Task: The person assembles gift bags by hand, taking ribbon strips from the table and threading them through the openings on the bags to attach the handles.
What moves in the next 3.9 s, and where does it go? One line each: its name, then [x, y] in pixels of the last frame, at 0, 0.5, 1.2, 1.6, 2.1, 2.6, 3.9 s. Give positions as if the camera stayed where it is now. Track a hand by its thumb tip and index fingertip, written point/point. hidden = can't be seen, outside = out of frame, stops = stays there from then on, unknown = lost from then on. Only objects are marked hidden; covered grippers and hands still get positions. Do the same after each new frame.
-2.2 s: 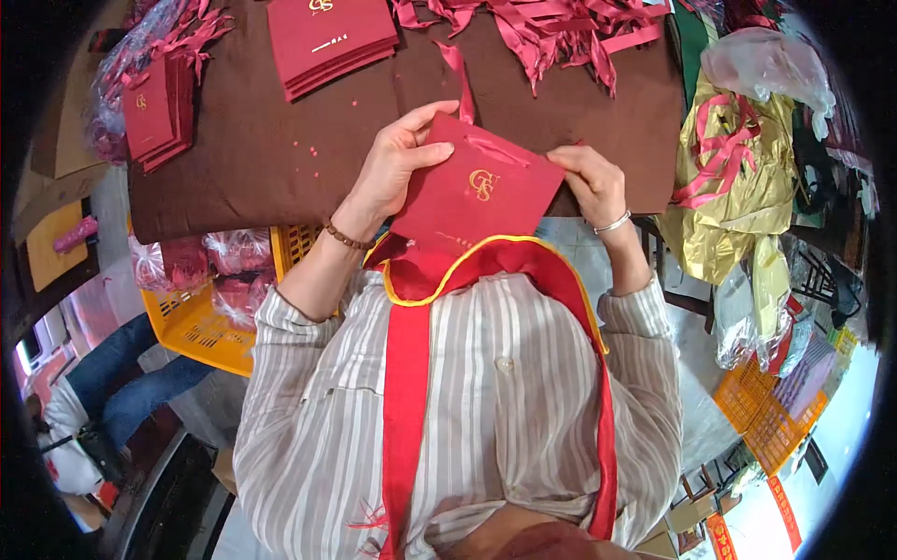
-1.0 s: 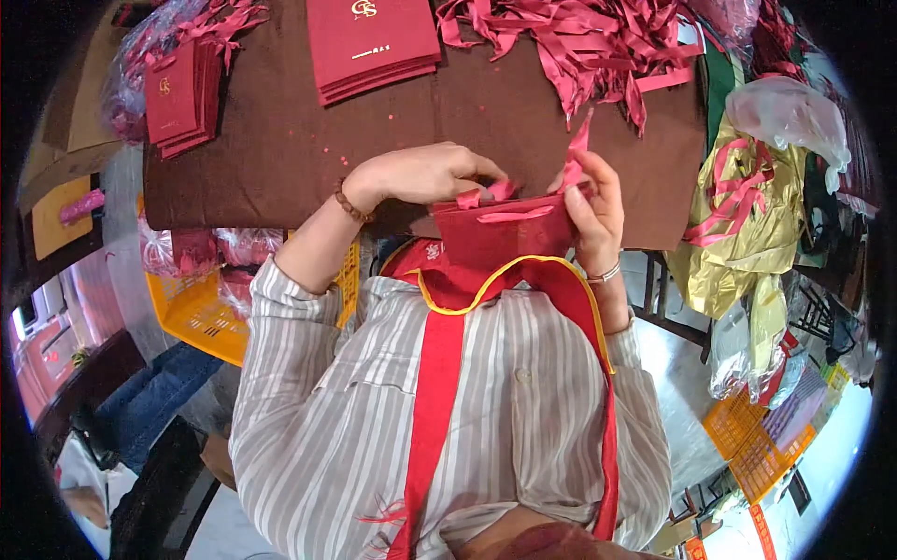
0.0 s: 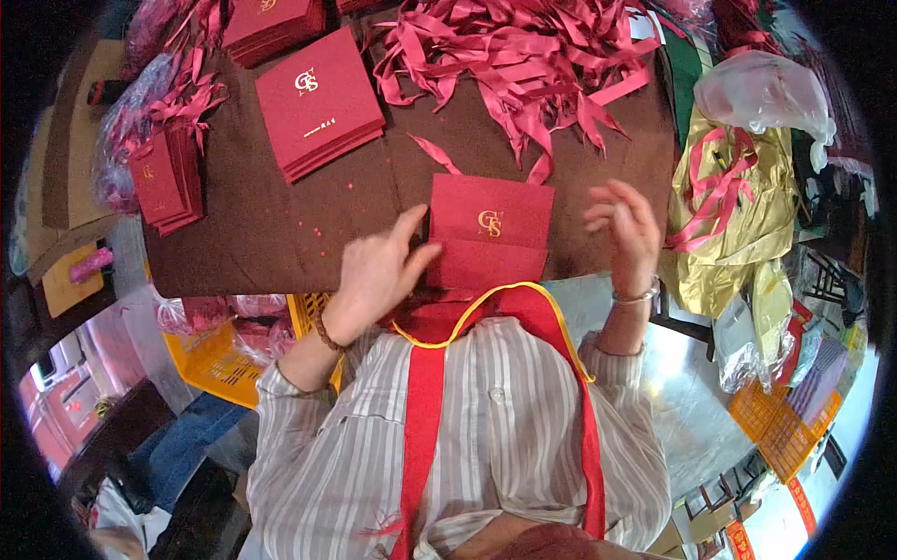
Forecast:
red paper gift bag with gold logo: [488, 232] [485, 235] [465, 241] [462, 253] [483, 267] [487, 269] [490, 271]
pink satin ribbon strip: hidden hidden [208, 98] [318, 196] [349, 226] [343, 240] [343, 235]
left hand: [432, 245]/[418, 205] [506, 114]/[520, 80] [108, 124]/[90, 105] [408, 203]/[410, 194] [449, 246]/[450, 233] [455, 233]/[454, 229] [466, 230]/[460, 231]
right hand: [615, 204]/[603, 181] [561, 192]/[571, 171] [473, 209]/[479, 177] [472, 222]/[481, 192] [484, 220]/[489, 212] [486, 217]/[478, 216] [484, 220]/[478, 223]

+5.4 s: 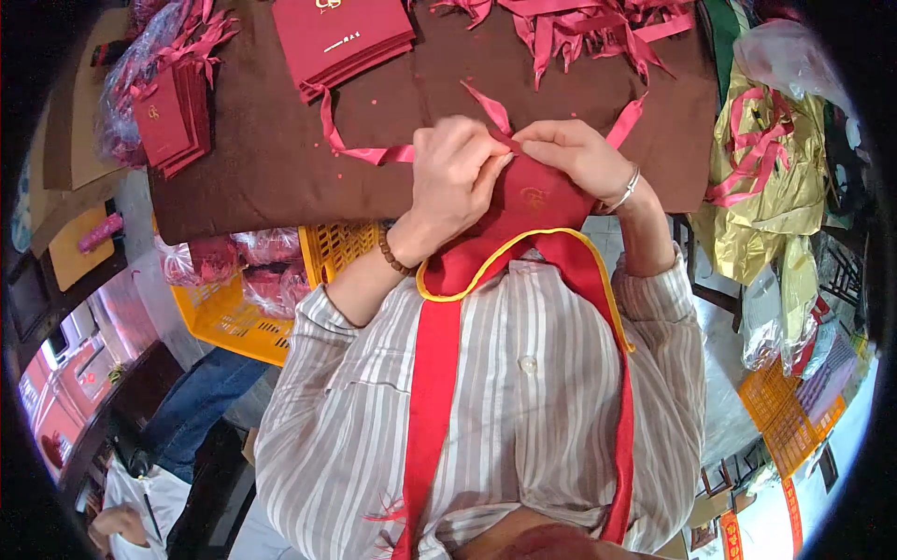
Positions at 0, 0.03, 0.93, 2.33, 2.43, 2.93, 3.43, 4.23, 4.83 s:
red paper gift bag with gold logo: [527, 199] [529, 199] [514, 196] [518, 201] [516, 200] [509, 206] [507, 216] [510, 206] [513, 211]
pink satin ribbon strip: [364, 154] [365, 153] [351, 173] [370, 152] [370, 149] [377, 134] [381, 131] [389, 128] [394, 123]
left hand: [505, 156]/[498, 156] [504, 153]/[498, 151] [457, 145]/[461, 137] [484, 160]/[489, 156] [484, 165]/[488, 160] [481, 174]/[481, 168] [486, 181]/[486, 170] [480, 169]/[481, 161] [486, 181]/[483, 173]

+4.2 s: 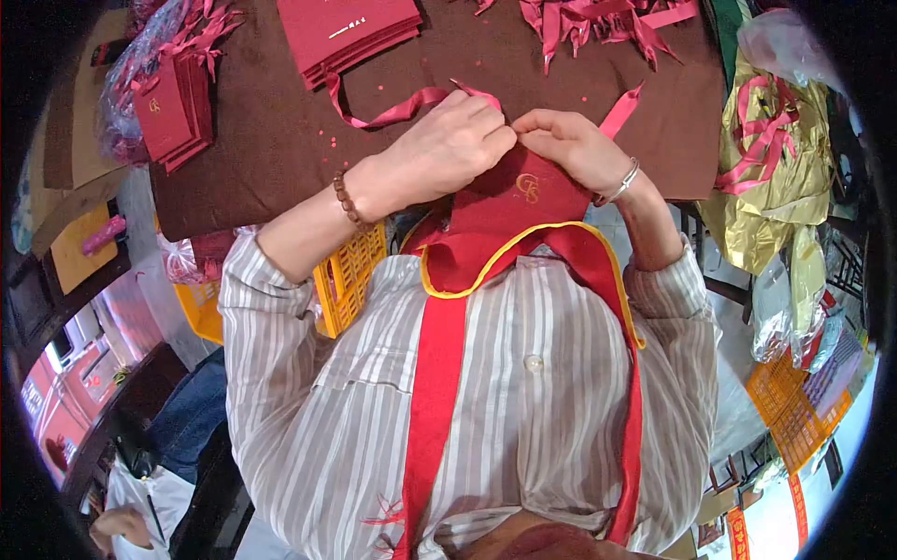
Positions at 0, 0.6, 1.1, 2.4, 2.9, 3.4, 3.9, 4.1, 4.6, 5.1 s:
red paper gift bag with gold logo: [521, 190] [524, 196] [521, 191] [523, 200] [501, 211] [494, 216] [507, 192] [511, 194] [531, 189] [518, 190]
pink satin ribbon strip: [395, 112] [400, 107] [399, 111] [382, 124] [467, 174] [444, 186] [458, 163] [476, 150] [473, 157] [419, 146]
left hand: [489, 153]/[491, 144] [496, 165]/[493, 157] [488, 147]/[485, 142] [506, 152]/[496, 146] [495, 145]/[490, 141] [511, 130]/[513, 134] [464, 79]/[459, 71] [487, 162]/[478, 137] [448, 178]/[461, 143] [289, 196]/[312, 131]
right hand: [525, 138]/[510, 135] [526, 143]/[509, 138] [528, 137]/[510, 137] [526, 153]/[512, 141] [518, 175]/[517, 160] [514, 191]/[505, 175] [519, 157]/[514, 134] [527, 160]/[520, 131] [573, 179]/[584, 145] [554, 175]/[563, 141]

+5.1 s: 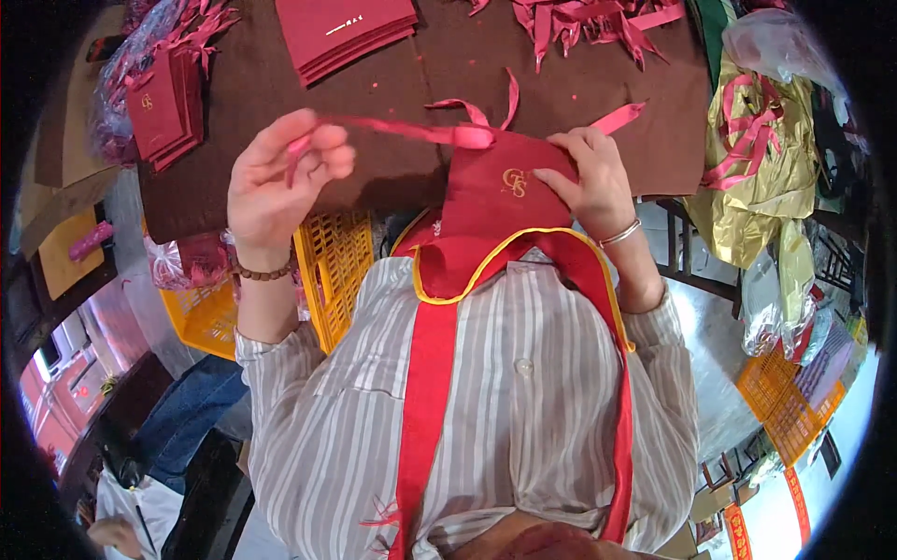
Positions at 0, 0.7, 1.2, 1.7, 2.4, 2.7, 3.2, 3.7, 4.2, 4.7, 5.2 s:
red paper gift bag with gold logo: [510, 186] [515, 189] [503, 183] [520, 196] [531, 198] [532, 200] [537, 202] [546, 211] [468, 192] [463, 194] [526, 218]
pink satin ribbon strip: [418, 133] [438, 103] [445, 103] [453, 104] [429, 167] [428, 169] [433, 166] [440, 162] [442, 166] [444, 164] [443, 133]
left hand: [285, 181]/[311, 116] [520, 141]/[515, 136] [502, 103]/[515, 94] [517, 174]/[519, 163] [526, 168]/[527, 159] [527, 166]/[524, 165] [530, 168]/[531, 163] [535, 178]/[542, 169] [558, 189]/[577, 173] [551, 185]/[573, 165] [537, 185]/[539, 162]
right hand: [546, 170]/[555, 137] [548, 166]/[559, 137] [554, 153]/[545, 146] [548, 160]/[546, 149] [549, 164]/[544, 153] [555, 170]/[548, 152] [556, 171]/[551, 154] [564, 174]/[562, 159] [571, 181]/[563, 158] [562, 182]/[561, 164] [555, 194]/[556, 171]

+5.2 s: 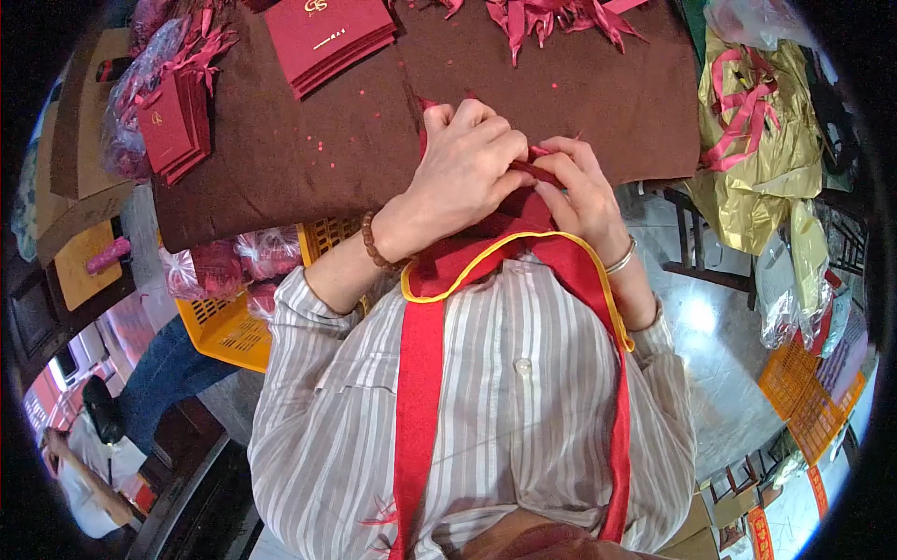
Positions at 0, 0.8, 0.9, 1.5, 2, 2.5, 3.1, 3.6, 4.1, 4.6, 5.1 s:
red paper gift bag with gold logo: [513, 210] [475, 200] [477, 199] [486, 189] [481, 177] [459, 182] [449, 187] [445, 182] [443, 140] [436, 105] [145, 124]
pink satin ribbon strip: [425, 133] [461, 204] [463, 197] [498, 153] [496, 139] [470, 142] [459, 149] [462, 142] [481, 96] [471, 55] hidden
left hand: [522, 177]/[520, 153] [512, 152]/[499, 160] [513, 134]/[503, 144] [531, 16]/[535, 21] [437, 92]/[469, 90] [415, 126]/[414, 114] [396, 123]/[392, 121] [384, 108]/[388, 103] [409, 165]/[397, 115] [385, 148]/[387, 106] [169, 142]/[157, 135]
right hand: [542, 185]/[540, 162] [529, 182]/[529, 159] [530, 182]/[530, 160] [537, 180]/[539, 159] [539, 159]/[535, 136] [519, 174]/[515, 146] [509, 185]/[504, 153] [509, 182]/[506, 151] [510, 114]/[529, 65] [513, 71]/[527, 45] [502, 94]/[497, 81]

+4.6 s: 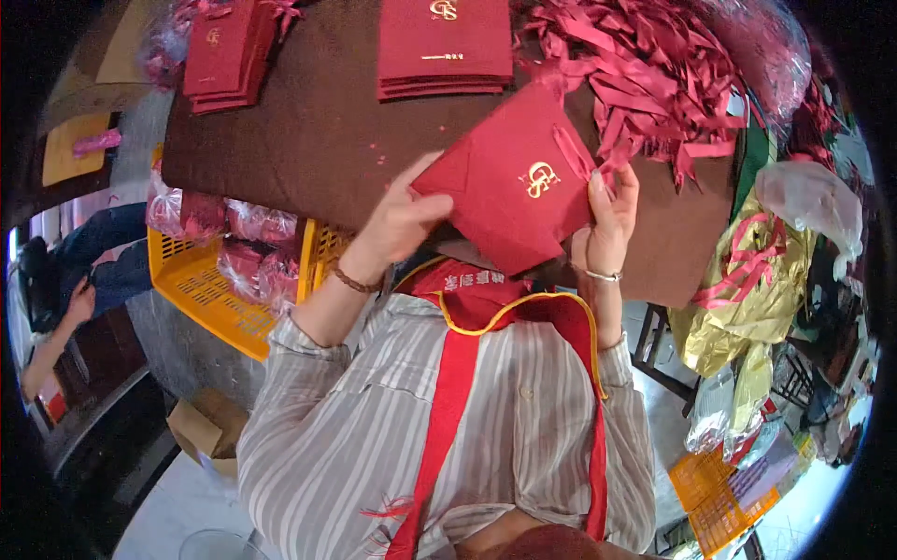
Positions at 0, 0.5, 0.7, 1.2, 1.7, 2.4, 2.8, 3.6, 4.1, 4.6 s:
red paper gift bag with gold logo: [516, 179] [213, 45] [154, 52] [184, 45] [215, 30] [531, 195] [549, 246] [497, 251] [495, 254] [488, 259]
left hand: [460, 205]/[470, 156] [233, 81]/[221, 65] [171, 79]/[151, 71] [191, 80]/[188, 43] [216, 68]/[226, 31] [521, 259]/[552, 235] [542, 246]/[571, 220] [528, 212]/[525, 197] [534, 225]/[536, 218] [525, 225]/[522, 218]
right hand: [592, 179]/[612, 157] [569, 190]/[568, 172] [573, 194]/[571, 177] [567, 192]/[567, 176] [568, 193]/[567, 179] [617, 190]/[634, 163] [586, 220]/[587, 195] [571, 219]/[560, 213] [563, 214]/[551, 209] [554, 222]/[547, 218]

